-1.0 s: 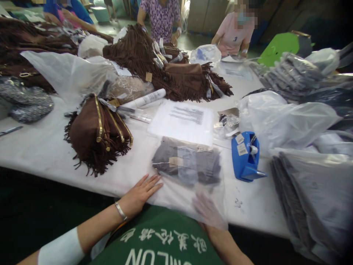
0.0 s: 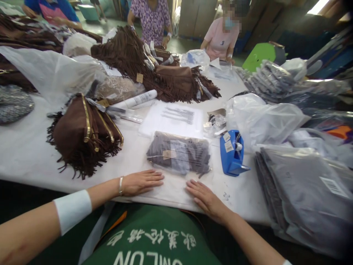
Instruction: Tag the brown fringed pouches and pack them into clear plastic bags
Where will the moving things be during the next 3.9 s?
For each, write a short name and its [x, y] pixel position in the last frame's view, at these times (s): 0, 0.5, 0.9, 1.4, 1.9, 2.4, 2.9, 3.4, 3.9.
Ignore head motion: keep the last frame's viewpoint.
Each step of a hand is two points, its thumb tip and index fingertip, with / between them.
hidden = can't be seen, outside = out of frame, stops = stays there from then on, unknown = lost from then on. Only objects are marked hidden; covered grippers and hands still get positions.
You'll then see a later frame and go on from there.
clear plastic bag with fringed pouch inside: [178, 158] [178, 158] [178, 163] [176, 171] [174, 167] [175, 168] [173, 168] [173, 168] [168, 169]
piece of clear tape: hidden hidden hidden hidden hidden [237, 159] [242, 170] [242, 170] [175, 153]
left hand: [150, 187]/[164, 182] [139, 177]/[151, 179] [140, 166]/[142, 171] [162, 168]/[161, 159] [171, 165]/[168, 167] [172, 164]/[169, 165] [171, 164]/[167, 165] stops
right hand: [199, 197]/[190, 186] [216, 189]/[202, 183] [211, 185]/[206, 187] [205, 183]/[202, 192] [236, 177]/[236, 176] [241, 159]/[234, 158] [244, 171]/[239, 170] [238, 174]/[250, 169] [183, 168]/[176, 152]

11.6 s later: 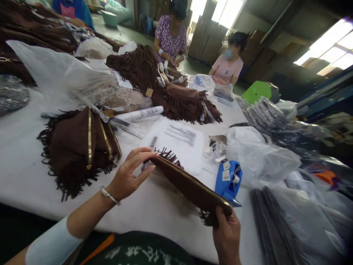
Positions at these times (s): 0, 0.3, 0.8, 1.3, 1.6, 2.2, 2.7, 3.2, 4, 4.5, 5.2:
brown fringed pouch with gold zipper: [190, 188] [194, 187] [188, 196] [187, 198] [179, 193] [183, 197] [184, 198] [183, 203] [168, 203] [171, 206] [170, 210]
left hand: [154, 168]/[158, 155] [162, 163]/[167, 149] [162, 168]/[164, 164] [154, 163]/[156, 168] [150, 161]/[151, 163] [155, 163]/[151, 162] [154, 164]/[151, 164] [150, 166]/[152, 170] [139, 175]/[141, 163] [152, 188]/[155, 182] [165, 225]/[167, 204]
right hand: [216, 205]/[215, 198] [224, 204]/[223, 195] [221, 201]/[219, 195] [221, 203]/[221, 195] [227, 206]/[226, 195] [236, 212]/[233, 204] [240, 215]/[236, 205] [224, 216]/[222, 203] [192, 207]/[190, 201] [192, 216]/[189, 205] [189, 219]/[184, 208]

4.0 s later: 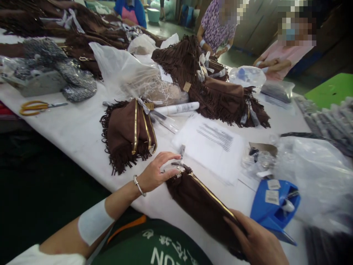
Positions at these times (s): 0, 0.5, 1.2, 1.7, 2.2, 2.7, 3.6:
brown fringed pouch with gold zipper: [204, 208] [208, 213] [206, 216] [206, 215] [207, 213] [211, 221] [203, 212]
left hand: [177, 170]/[180, 159] [192, 189]/[195, 183] [207, 235]/[209, 213] [181, 200]/[192, 200] [198, 235]/[202, 206] [199, 216]/[205, 210] [175, 178]/[179, 172]
right hand: [230, 221]/[226, 213] [229, 231]/[224, 217] [225, 233]/[219, 218] [226, 235]/[220, 217] [225, 235]/[221, 217] [227, 235]/[220, 219] [224, 224]/[220, 212]

